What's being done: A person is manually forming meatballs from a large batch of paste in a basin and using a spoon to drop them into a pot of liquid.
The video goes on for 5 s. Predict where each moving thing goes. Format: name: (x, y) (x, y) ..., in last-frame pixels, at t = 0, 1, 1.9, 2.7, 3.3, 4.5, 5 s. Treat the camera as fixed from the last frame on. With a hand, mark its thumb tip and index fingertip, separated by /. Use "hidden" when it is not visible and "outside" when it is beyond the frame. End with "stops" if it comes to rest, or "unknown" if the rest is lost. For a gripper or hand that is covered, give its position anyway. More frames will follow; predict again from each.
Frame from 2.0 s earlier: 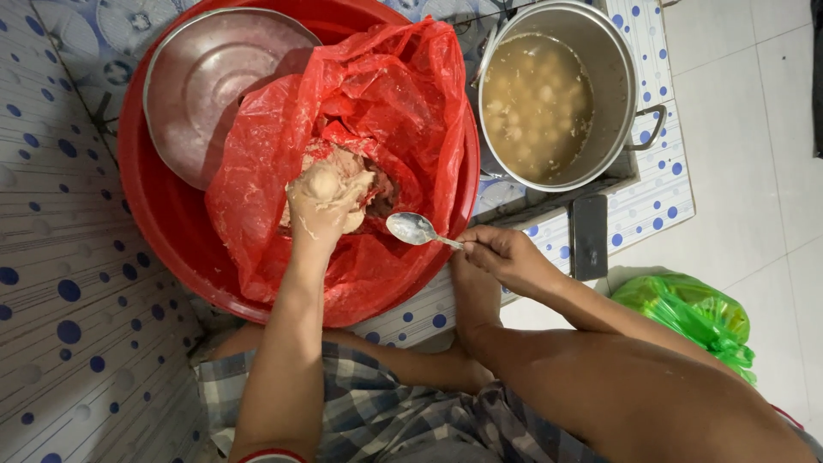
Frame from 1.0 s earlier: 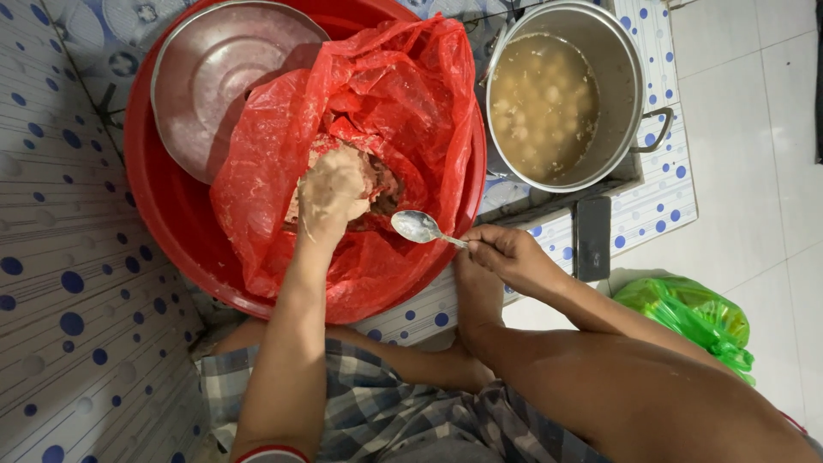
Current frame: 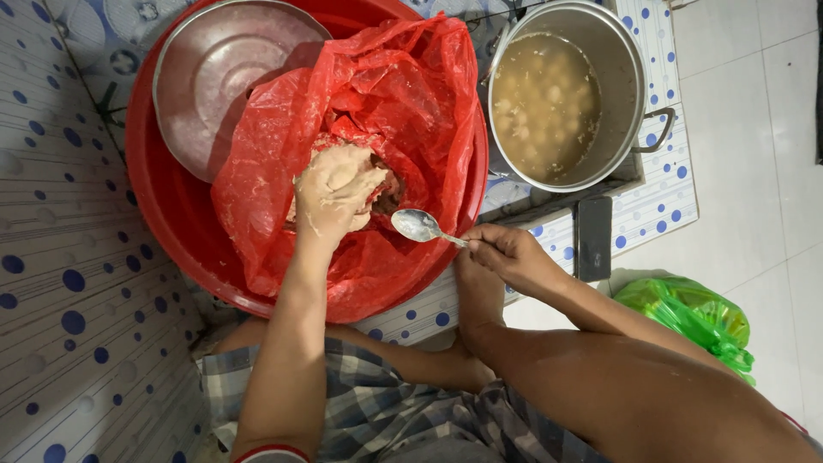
metal spoon: (433, 231) (409, 174) (398, 202) (563, 122) (431, 210) (620, 223) (622, 223)
handful of meat paste: (342, 183) (356, 193) (351, 198) (348, 180) (346, 195) (339, 191) (336, 184)
pale meatball: (338, 181) (353, 184) (372, 195) hidden hidden hidden hidden
left hand: (386, 170)/(365, 161) (389, 185)/(371, 182) (371, 192)/(364, 202) (366, 174)/(354, 194) (313, 163)/(345, 177) (370, 174)/(349, 177) (365, 172)/(355, 168)
right hand: (471, 244)/(460, 250) (453, 205)/(441, 192) (437, 218)/(423, 216) (578, 148)/(575, 138) (468, 228)/(460, 219) (497, 255)/(497, 242) (465, 269)/(462, 252)

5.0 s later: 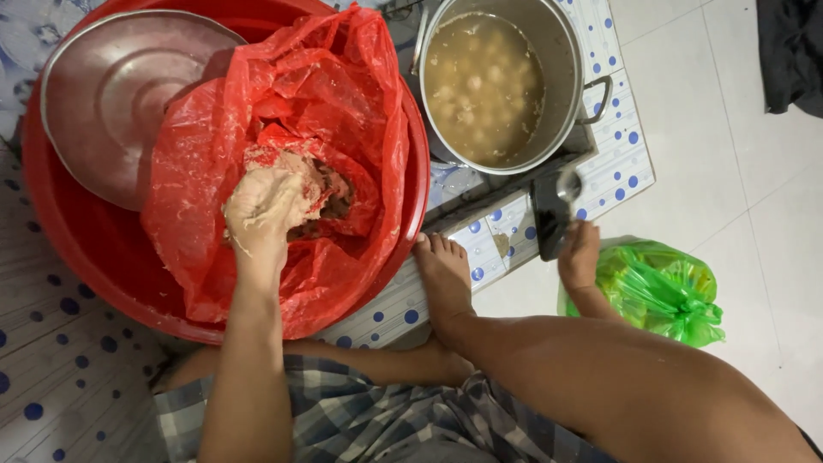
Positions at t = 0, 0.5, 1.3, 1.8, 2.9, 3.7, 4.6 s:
metal spoon: (570, 198) (652, 136) (611, 134) (528, 168) (489, 172) (359, 177) (347, 187)
handful of meat paste: (267, 195) (271, 197) (276, 204) (287, 192) (286, 196) (298, 210) (308, 209)
pale meatball: (262, 192) (263, 192) (268, 199) hidden (291, 190) (300, 206) (307, 205)
left hand: (297, 179)/(286, 176) (306, 184)/(283, 192) (323, 188)/(302, 201) (339, 180)/(321, 167) (321, 186)/(304, 195) (333, 194)/(317, 200) (339, 203)/(322, 200)
right hand: (422, 264)/(417, 247) (417, 255)/(422, 246) (429, 266)/(422, 242) (407, 266)/(405, 255) (505, 209)/(493, 217) (406, 199)/(402, 200) (390, 210)/(391, 209)

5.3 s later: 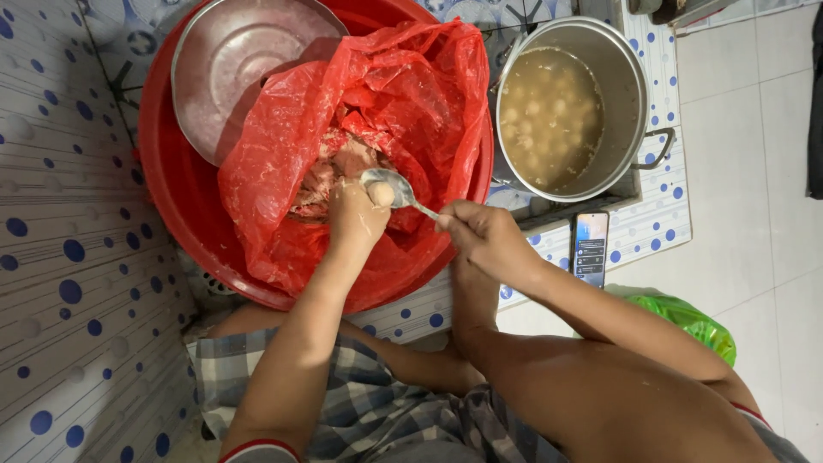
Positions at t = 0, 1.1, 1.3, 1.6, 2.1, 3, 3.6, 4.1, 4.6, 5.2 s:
metal spoon: (409, 201) (567, 125) (522, 131) (425, 209) (425, 216) (440, 225) stops
handful of meat paste: (360, 195) (351, 173) (346, 186) (346, 180) (380, 187) (345, 172) (342, 180) (342, 174) (345, 172) (341, 180)
left hand: (383, 194)/(377, 196) (376, 178)/(362, 186) (372, 168)/(347, 172) (381, 172)/(352, 163) (418, 187)/(410, 183) (365, 170)/(371, 162) (389, 171)/(366, 180) (382, 166)/(368, 152) (386, 168)/(372, 170) (385, 175)/(364, 185)
right hand: (444, 220)/(435, 226) (589, 156)/(580, 147) (549, 175)/(536, 164) (456, 226)/(448, 221) (453, 219)/(446, 227) (474, 238)/(462, 244) stops

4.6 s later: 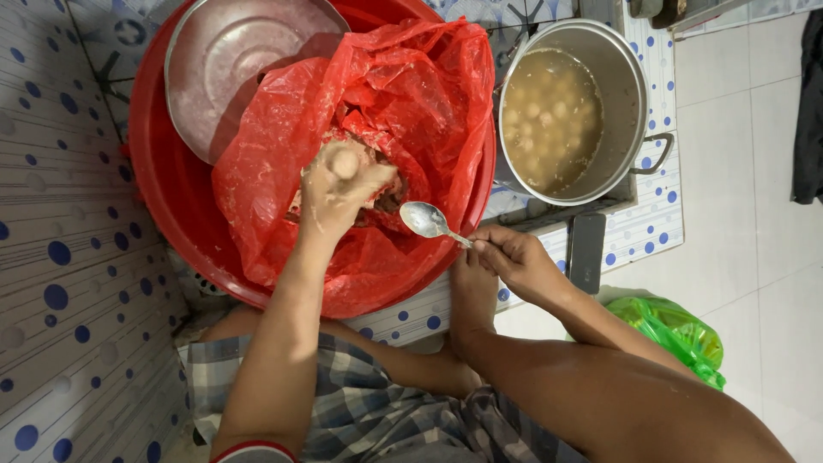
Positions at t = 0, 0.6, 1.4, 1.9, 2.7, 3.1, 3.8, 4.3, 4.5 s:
metal spoon: (441, 228) (439, 228) (427, 176) (403, 194) (554, 145) (567, 143) (414, 206) (405, 203) (400, 209)
handful of meat paste: (345, 174) (341, 182) (368, 193) (359, 197) (351, 174) (350, 173) (350, 197) stops
pale meatball: (343, 162) (337, 174) (371, 188) (373, 190) (538, 136) hidden hidden hidden hidden
left hand: (387, 169)/(373, 172) (386, 177)/(364, 187) (409, 192)/(394, 185) (389, 190)/(378, 195) (375, 171)/(363, 180) (375, 177)/(361, 186) (361, 168)/(355, 173) (352, 159)/(349, 174) (354, 152)/(350, 156)
right hand: (478, 243)/(467, 253) (475, 242)/(464, 249) (463, 211)/(454, 198) (438, 227)/(428, 216) (571, 174)/(565, 166) (583, 171)/(579, 161) (448, 231)/(435, 222) (439, 227)/(425, 219) (437, 244)/(420, 225)

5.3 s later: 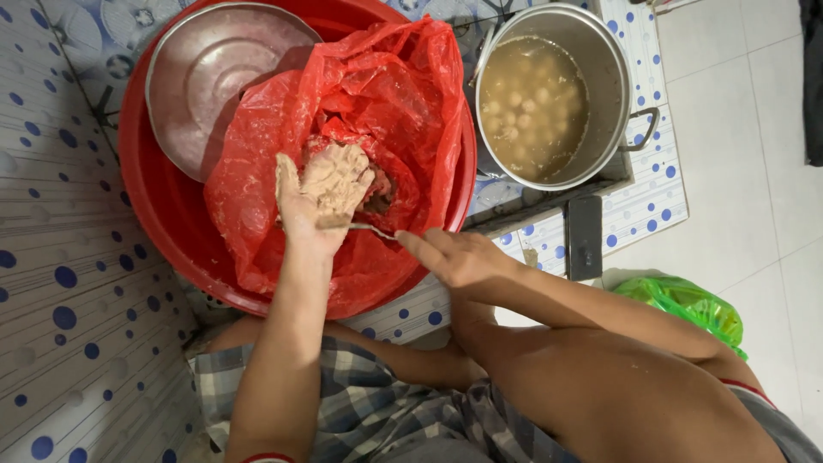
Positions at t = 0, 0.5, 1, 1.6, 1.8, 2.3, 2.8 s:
metal spoon: (360, 226) (381, 209) (376, 229) (393, 205) (437, 184) (447, 189) (449, 194)
handful of meat paste: (332, 183) (356, 188) (339, 191) (346, 188) (334, 186) (352, 189) (352, 190)
left hand: (276, 155)/(336, 146) (303, 163)/(348, 169) (297, 165)/(330, 174) (336, 168)/(351, 172) (346, 162)/(341, 167) (384, 190)/(373, 199) (391, 188)/(373, 180)
right hand: (434, 250)/(408, 233) (436, 238)/(415, 217) (439, 255)/(415, 239) (449, 235)/(424, 216) (474, 216)/(462, 203) (487, 219)/(472, 210) (488, 220)/(474, 212)

